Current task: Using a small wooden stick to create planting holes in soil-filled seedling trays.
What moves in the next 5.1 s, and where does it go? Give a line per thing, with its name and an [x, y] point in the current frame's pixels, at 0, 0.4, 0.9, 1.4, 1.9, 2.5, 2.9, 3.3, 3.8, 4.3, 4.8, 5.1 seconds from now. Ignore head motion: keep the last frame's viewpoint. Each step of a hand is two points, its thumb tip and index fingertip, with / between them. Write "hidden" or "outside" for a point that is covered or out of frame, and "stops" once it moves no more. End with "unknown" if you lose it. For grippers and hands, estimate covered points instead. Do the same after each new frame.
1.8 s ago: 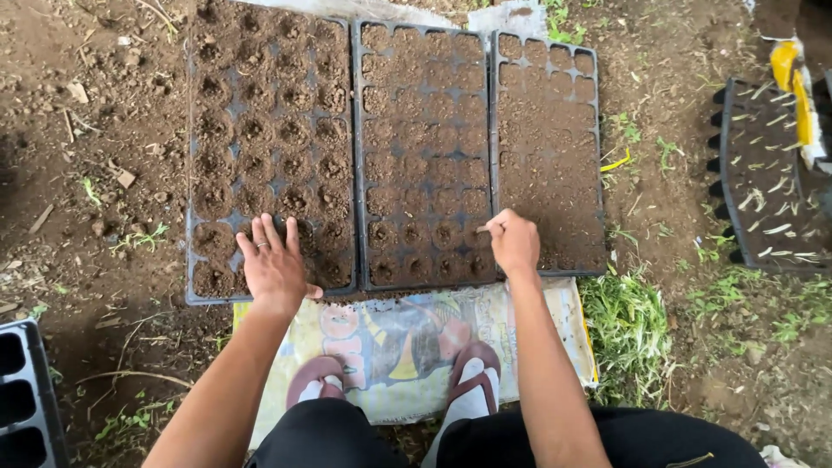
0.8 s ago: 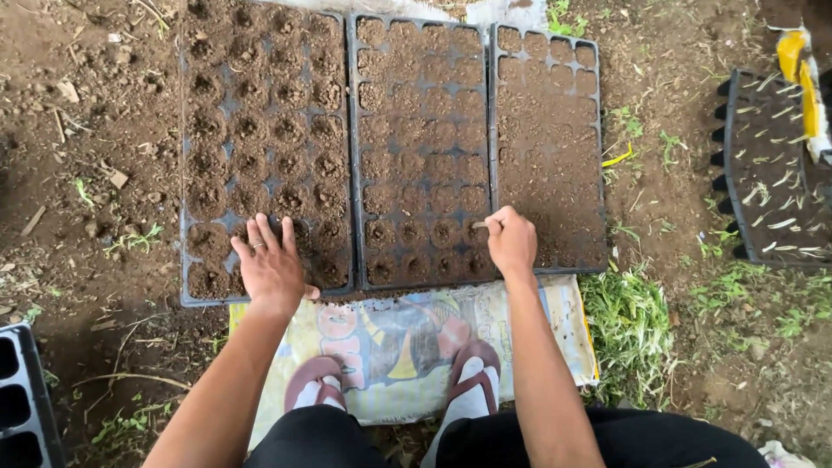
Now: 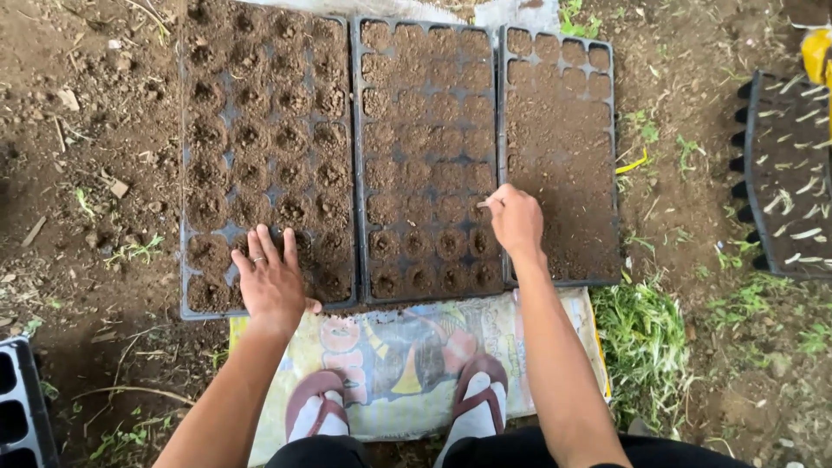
small wooden stick: [484, 204] [485, 208] [485, 208] [486, 205] [461, 200] [451, 208] [453, 202] [452, 212] [452, 210] [446, 202] [418, 202] [422, 203]
right hand: [491, 204]/[495, 204] [492, 209]/[493, 210] [486, 208]/[493, 211] [494, 205]/[495, 209] [469, 196]/[471, 196] [455, 207]/[454, 211] [463, 198]/[463, 199] [456, 212]/[461, 216] [457, 213]/[462, 210] [454, 199]/[463, 199] [424, 199]/[431, 201] [427, 202]/[434, 203]

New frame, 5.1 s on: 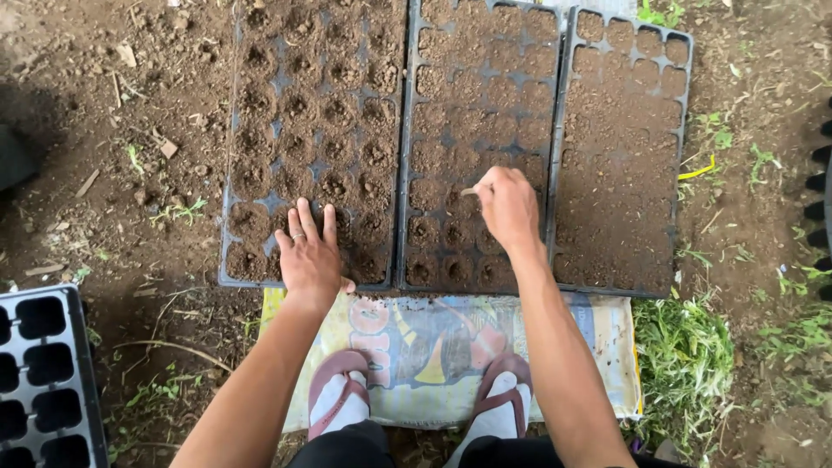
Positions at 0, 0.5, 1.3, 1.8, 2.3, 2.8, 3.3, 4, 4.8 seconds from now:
small wooden stick: [469, 191] [463, 198] [457, 195] [454, 196] [418, 196] [426, 185] [419, 192] [429, 186] [419, 193]
right hand: [476, 190]/[483, 192] [464, 200]/[471, 201] [458, 192]/[463, 193] [455, 194]/[463, 197] [416, 193]/[422, 195] [431, 178]/[434, 184] [418, 191]/[424, 192] [431, 182]/[436, 184] [419, 192]/[424, 195]

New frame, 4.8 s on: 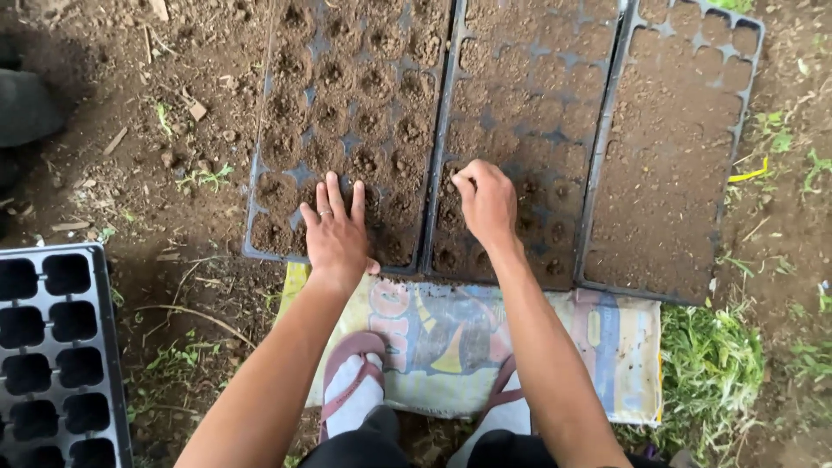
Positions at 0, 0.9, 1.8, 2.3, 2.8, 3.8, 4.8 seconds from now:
small wooden stick: [455, 178] [472, 132] [463, 136] [466, 137] [458, 136] [519, 129] [518, 131]
right hand: [456, 177]/[460, 181] [472, 128]/[477, 130] [462, 134]/[466, 134] [469, 127]/[470, 132] [457, 136]/[463, 137] [532, 122]/[535, 128] [527, 124]/[530, 129]

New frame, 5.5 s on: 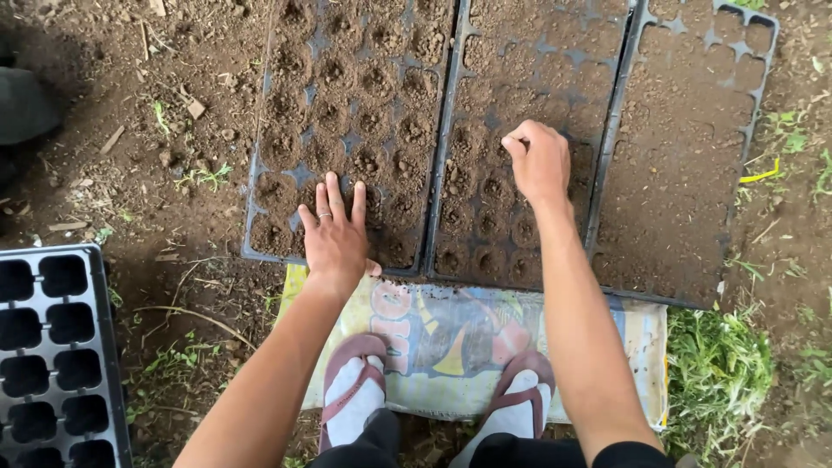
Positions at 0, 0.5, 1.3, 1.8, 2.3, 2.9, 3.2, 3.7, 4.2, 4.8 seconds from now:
small wooden stick: [506, 142] [512, 144] [550, 146] [547, 151] [555, 140] [540, 158] [544, 153] [551, 151] [609, 161] [589, 158]
right hand: [504, 141]/[508, 143] [513, 136]/[517, 141] [557, 140]/[560, 143] [555, 145]/[554, 149] [560, 133]/[566, 136] [544, 152]/[546, 157] [549, 146]/[547, 150] [555, 144]/[559, 150] [623, 158]/[626, 161] [598, 152]/[603, 154]

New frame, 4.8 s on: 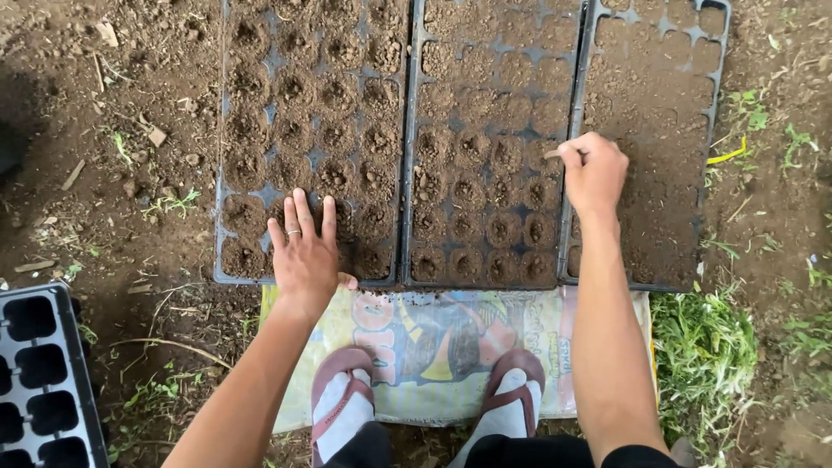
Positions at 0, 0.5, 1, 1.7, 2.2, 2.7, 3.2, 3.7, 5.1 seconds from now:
small wooden stick: [553, 153] [548, 150] [545, 150] [543, 152] [573, 140] [551, 114] [552, 112] [546, 122] [567, 107]
right hand: [561, 146]/[565, 148] [553, 143]/[557, 144] [548, 143]/[547, 148] [544, 146]/[548, 150] [589, 142]/[592, 141] [563, 107]/[563, 114] [566, 104]/[565, 109] [547, 125]/[555, 127] [575, 96]/[585, 102]

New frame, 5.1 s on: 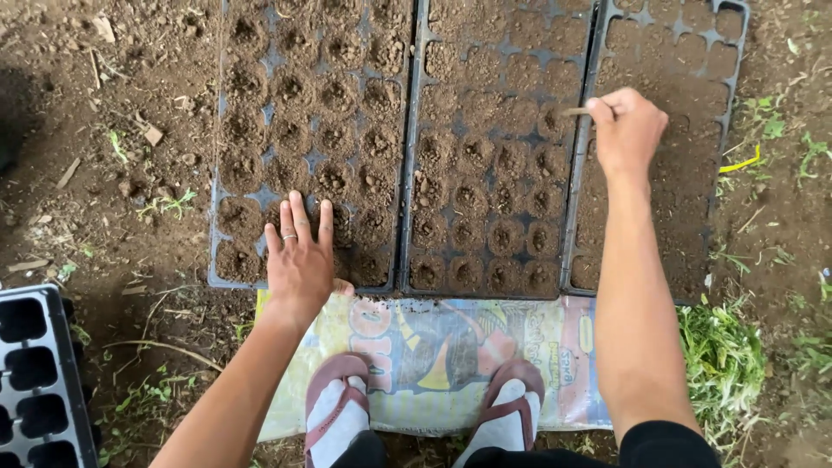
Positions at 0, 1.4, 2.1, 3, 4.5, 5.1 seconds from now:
small wooden stick: [576, 112] [520, 111] [516, 110] [516, 121] [504, 104] [531, 104]
left hand: [342, 294]/[322, 205] [349, 286]/[324, 202] [345, 284]/[323, 203] [347, 293]/[319, 206] [343, 282]/[321, 202] [338, 275]/[323, 203]
right hand: [584, 101]/[595, 107] [531, 103]/[528, 111] [520, 97]/[518, 110] [522, 125]/[528, 129] [502, 101]/[515, 115] [542, 104]/[543, 93]

